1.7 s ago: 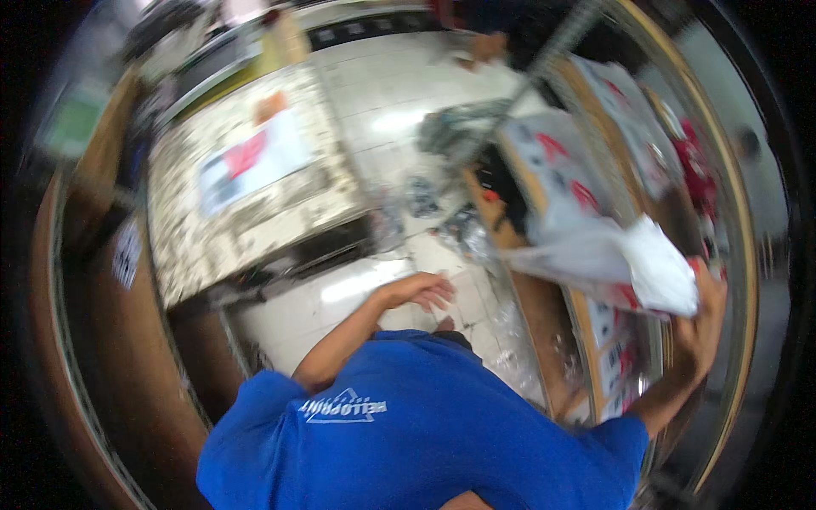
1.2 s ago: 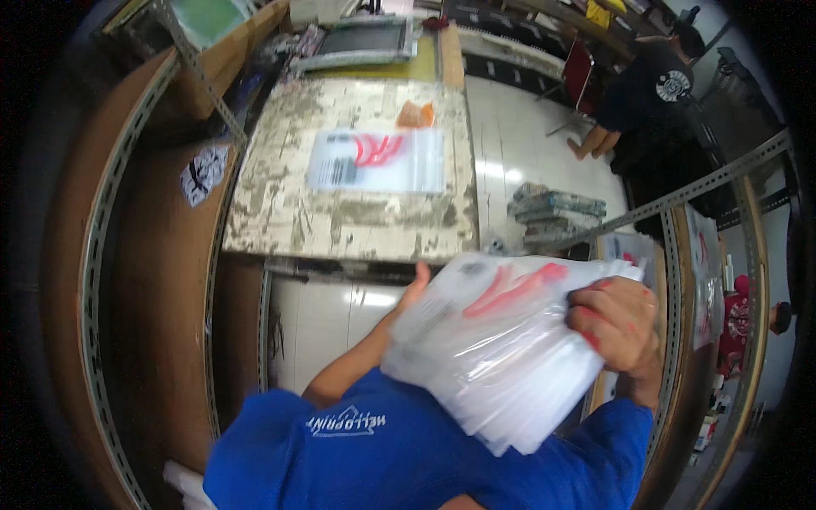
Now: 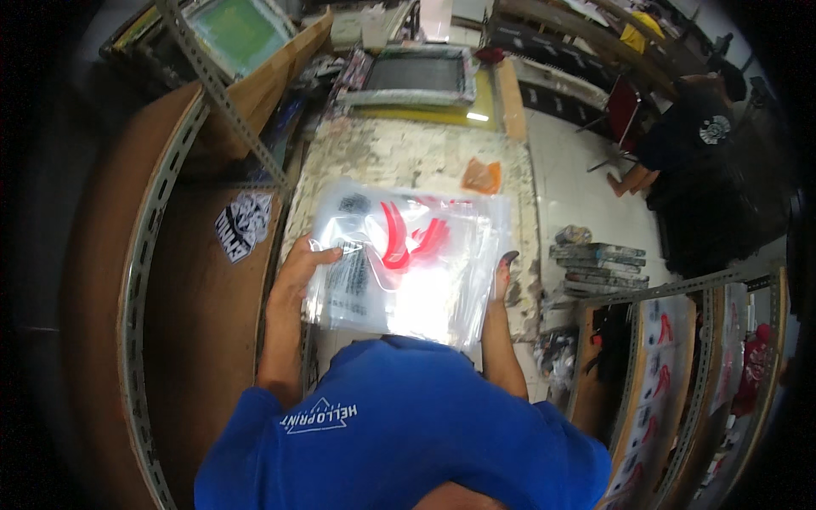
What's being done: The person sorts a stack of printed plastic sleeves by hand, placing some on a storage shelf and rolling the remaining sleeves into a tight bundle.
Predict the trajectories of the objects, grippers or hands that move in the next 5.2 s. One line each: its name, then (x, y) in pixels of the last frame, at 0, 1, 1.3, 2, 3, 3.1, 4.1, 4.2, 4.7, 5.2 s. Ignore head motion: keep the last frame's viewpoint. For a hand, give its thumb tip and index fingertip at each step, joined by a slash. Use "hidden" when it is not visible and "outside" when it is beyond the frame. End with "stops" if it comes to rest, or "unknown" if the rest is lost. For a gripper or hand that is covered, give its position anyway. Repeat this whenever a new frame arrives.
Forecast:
stack of clear plastic sleeves with red and black print: (403, 265) (320, 249) (316, 256) (299, 261) (289, 221) (299, 232) (307, 235) (307, 234) (339, 275) (352, 278)
left hand: (341, 254)/(341, 233) (280, 284)/(271, 274) (282, 281)/(273, 271) (266, 249)/(267, 242) (251, 262)/(247, 259) (267, 271)/(260, 269) (257, 264)/(249, 248) (260, 263)/(251, 246) (287, 261)/(290, 260) (312, 280)/(307, 276)
right hand: (502, 255)/(483, 241) (367, 277)/(387, 223) (352, 295)/(388, 223) (343, 245)/(338, 243) (338, 235)/(353, 209) (346, 243)/(365, 209) (348, 242)/(361, 220) (345, 237)/(355, 219) (383, 255)/(380, 242) (386, 263)/(391, 240)

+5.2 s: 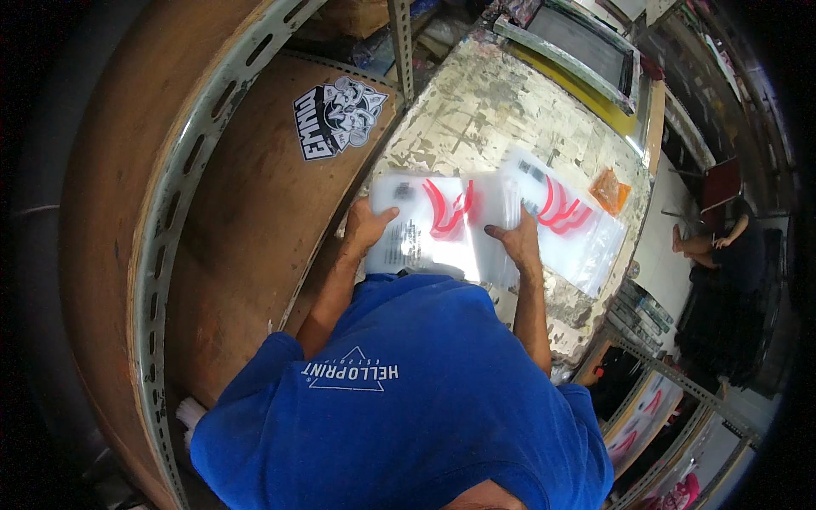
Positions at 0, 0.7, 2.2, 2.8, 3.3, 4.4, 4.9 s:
stack of clear plastic sleeves with red and black print: (444, 227) (449, 161) (554, 218) (551, 221) (549, 218) (556, 223) (555, 225)
left hand: (397, 210)/(390, 201) (392, 183)/(385, 173) (513, 194)/(506, 190) (514, 200)/(512, 190) (510, 199)/(505, 184) (492, 217)/(501, 182) (484, 238)/(506, 182)
right hand: (489, 228)/(502, 205) (480, 213)/(510, 192) (587, 248)/(599, 235) (583, 243)/(600, 236) (582, 241)/(607, 237) (501, 183)/(525, 164) (537, 183)/(561, 170)

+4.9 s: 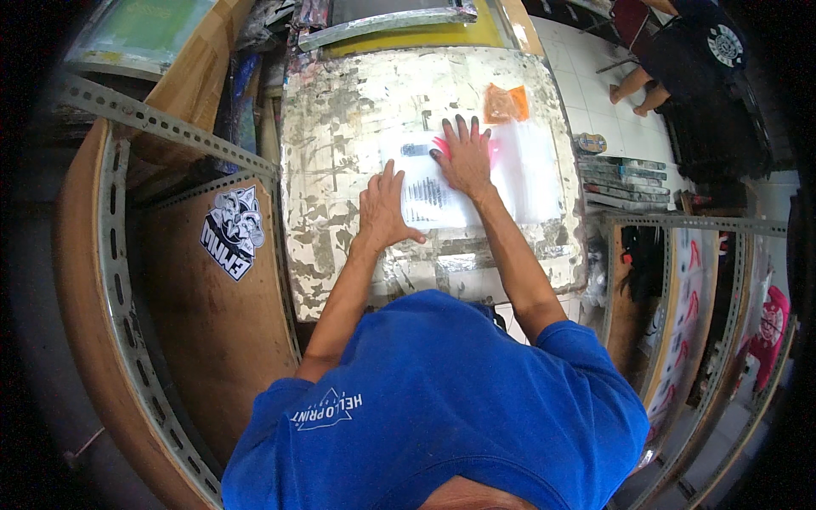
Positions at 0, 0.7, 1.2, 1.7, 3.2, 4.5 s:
left hand: (419, 236)/(402, 175) (417, 238)/(403, 173) (418, 237)/(404, 174) (419, 237)/(403, 177) (419, 151)/(414, 125) (405, 210)/(401, 175)
right hand: (432, 152)/(445, 122) (420, 148)/(424, 122) (407, 150)/(408, 131) (410, 185)/(416, 153) (439, 228)/(432, 191) (442, 182)/(465, 156)

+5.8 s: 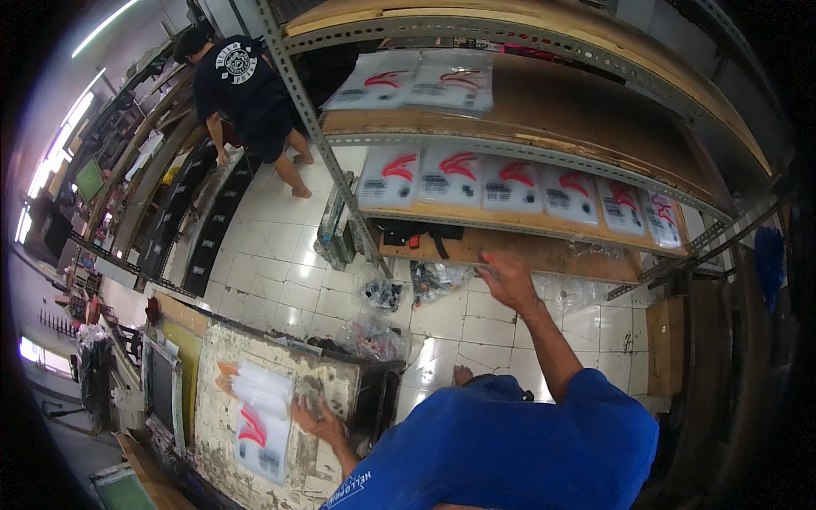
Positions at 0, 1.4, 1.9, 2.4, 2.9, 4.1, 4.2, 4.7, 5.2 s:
stack of clear plastic sleeves with red and black print: (450, 83) (458, 92) (454, 93) (390, 92) (380, 92) (389, 92) (390, 99) (506, 322) (338, 437)
left hand: (319, 399)/(302, 397) (344, 353)/(316, 365) (357, 267)/(323, 265) (390, 122)/(365, 112) (376, 116)/(339, 103) (396, 132)/(393, 131) (406, 165)/(432, 157) (396, 319)/(439, 294) (334, 433)/(318, 413)
right hand: (482, 271)/(482, 252) (477, 74)/(479, 69) (525, 94)/(524, 87) (463, 71)/(461, 65) (404, 71)/(404, 66) (442, 78)/(437, 69) (465, 98)/(453, 86) (566, 288)/(553, 285) (381, 406)/(381, 406)

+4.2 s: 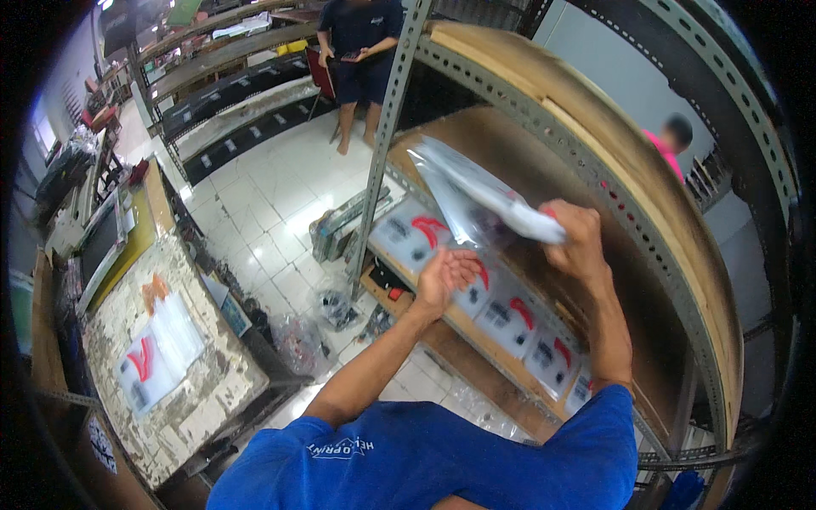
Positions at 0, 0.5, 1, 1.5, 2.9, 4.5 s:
stack of clear plastic sleeves with red and black print: (478, 198) (427, 457) (241, 428) (151, 438) (154, 432) (153, 396)
left hand: (439, 245)/(468, 253) (328, 370)/(381, 375) (212, 420)/(209, 391) (133, 450)/(126, 439) (144, 460)/(134, 453) (138, 420)/(141, 418)
right hand: (543, 235)/(543, 215) (489, 488)/(479, 485) (265, 458)/(264, 461) (177, 423)/(172, 425) (193, 426)/(178, 395) (178, 391)/(174, 370)

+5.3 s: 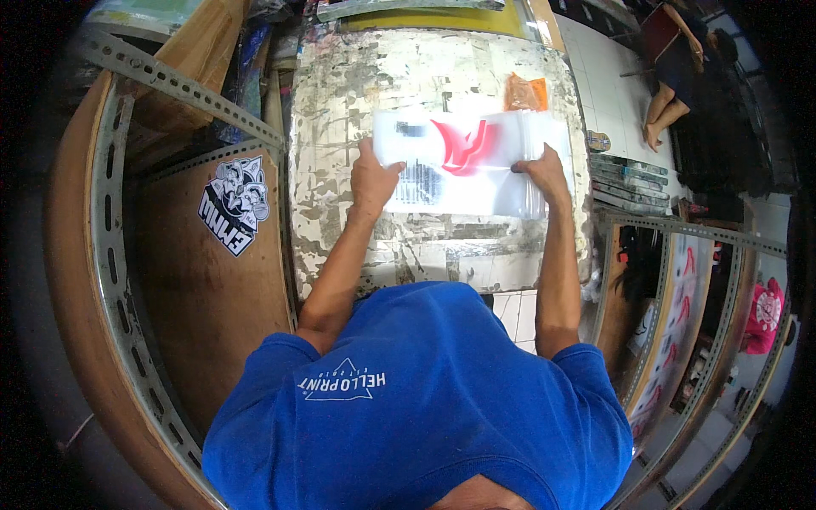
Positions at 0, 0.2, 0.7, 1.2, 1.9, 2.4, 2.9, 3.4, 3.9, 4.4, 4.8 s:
left hand: (401, 164)/(377, 145) (426, 192)/(418, 154) (429, 199)/(423, 166) (428, 200)/(424, 164) (418, 231)/(419, 159) (419, 226)/(416, 159) (418, 226)/(417, 161) (468, 217)/(471, 173) (483, 216)/(487, 172) (481, 212)/(486, 172) (470, 220)/(474, 171)
right hand: (515, 166)/(528, 151) (516, 165)/(526, 150) (437, 199)/(431, 135) (468, 216)/(443, 165) (411, 126)/(414, 106) (402, 132)/(403, 104) (452, 131)/(463, 105) (456, 119)/(464, 106) (453, 124)/(461, 113) (453, 129)/(460, 109) (450, 142)/(450, 108)

